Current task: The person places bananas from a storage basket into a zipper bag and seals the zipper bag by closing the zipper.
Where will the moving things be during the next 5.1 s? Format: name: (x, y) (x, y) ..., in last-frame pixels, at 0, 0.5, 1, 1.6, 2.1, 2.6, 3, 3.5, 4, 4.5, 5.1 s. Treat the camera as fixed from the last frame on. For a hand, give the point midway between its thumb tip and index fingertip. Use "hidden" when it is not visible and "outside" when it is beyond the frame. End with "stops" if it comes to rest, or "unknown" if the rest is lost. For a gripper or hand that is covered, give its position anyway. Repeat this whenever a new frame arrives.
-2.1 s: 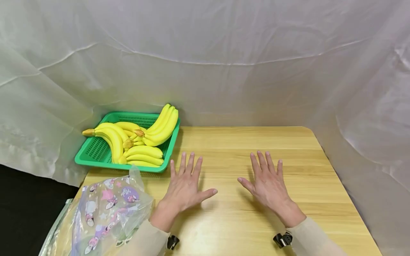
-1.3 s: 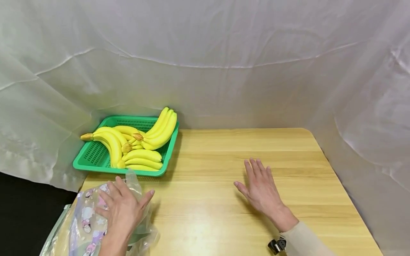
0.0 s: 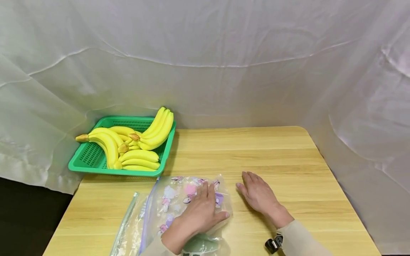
clear purple zipper bag with cartoon print: (179, 210) (201, 189) (231, 172) (240, 170) (228, 171) (218, 179) (209, 169) (204, 172) (201, 174) (203, 174) (206, 173)
clear green zipper bag with cartoon print: (138, 235) (161, 232) (162, 228) (122, 228) (111, 229) stops
left hand: (221, 198) (233, 206) (210, 213) (172, 190) (216, 184) (211, 193) (197, 172) (213, 186) (226, 177) (239, 172) (240, 168)
right hand: (242, 178) (238, 178) (267, 167) (275, 176) (241, 198) (244, 180) (236, 198) (233, 206) (246, 180) (250, 177) (246, 174)

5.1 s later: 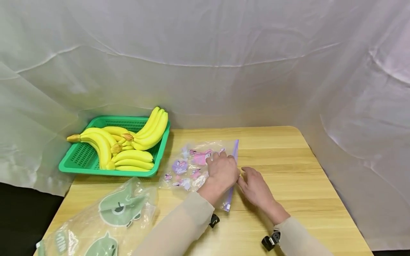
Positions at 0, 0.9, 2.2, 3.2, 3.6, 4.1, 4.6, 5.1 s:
clear purple zipper bag with cartoon print: (199, 172) (228, 158) (217, 169) (227, 160) (228, 152) (220, 166) (216, 167) (217, 168)
left hand: (234, 167) (203, 158) (187, 152) (201, 143) (206, 140) (189, 146) (192, 145) (187, 151)
right hand: (240, 173) (236, 144) (252, 156) (249, 144) (250, 138) (250, 145) (245, 147) (251, 149)

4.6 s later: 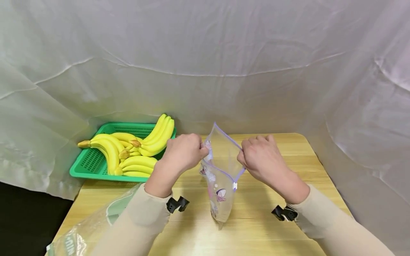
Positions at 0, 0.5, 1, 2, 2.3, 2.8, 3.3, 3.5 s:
left hand: (198, 153) (193, 158) (195, 149) (175, 141) (160, 141) (160, 144) (158, 143) (154, 142)

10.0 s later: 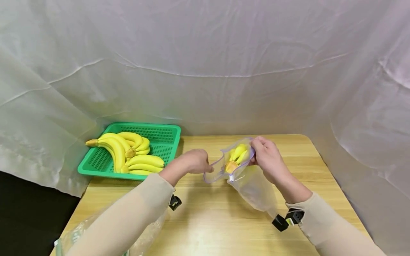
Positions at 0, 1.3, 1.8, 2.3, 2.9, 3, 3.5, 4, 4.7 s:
clear purple zipper bag with cartoon print: (243, 174) (222, 170) (226, 175) (225, 179) (221, 177) stops
bunch of yellow bananas: (238, 156) (226, 172) (228, 175) (227, 179) (224, 175) stops
left hand: (211, 168) (213, 141) (206, 152) unknown
right hand: (251, 146) (254, 163) (255, 158) (250, 163) (252, 162) (252, 162) (254, 160) (252, 160) (255, 160)

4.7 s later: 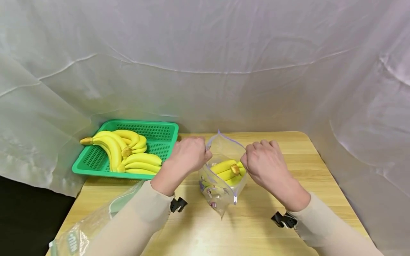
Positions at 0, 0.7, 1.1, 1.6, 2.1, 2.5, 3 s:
left hand: (204, 154) (201, 153) (198, 147) (164, 139) (144, 136) stops

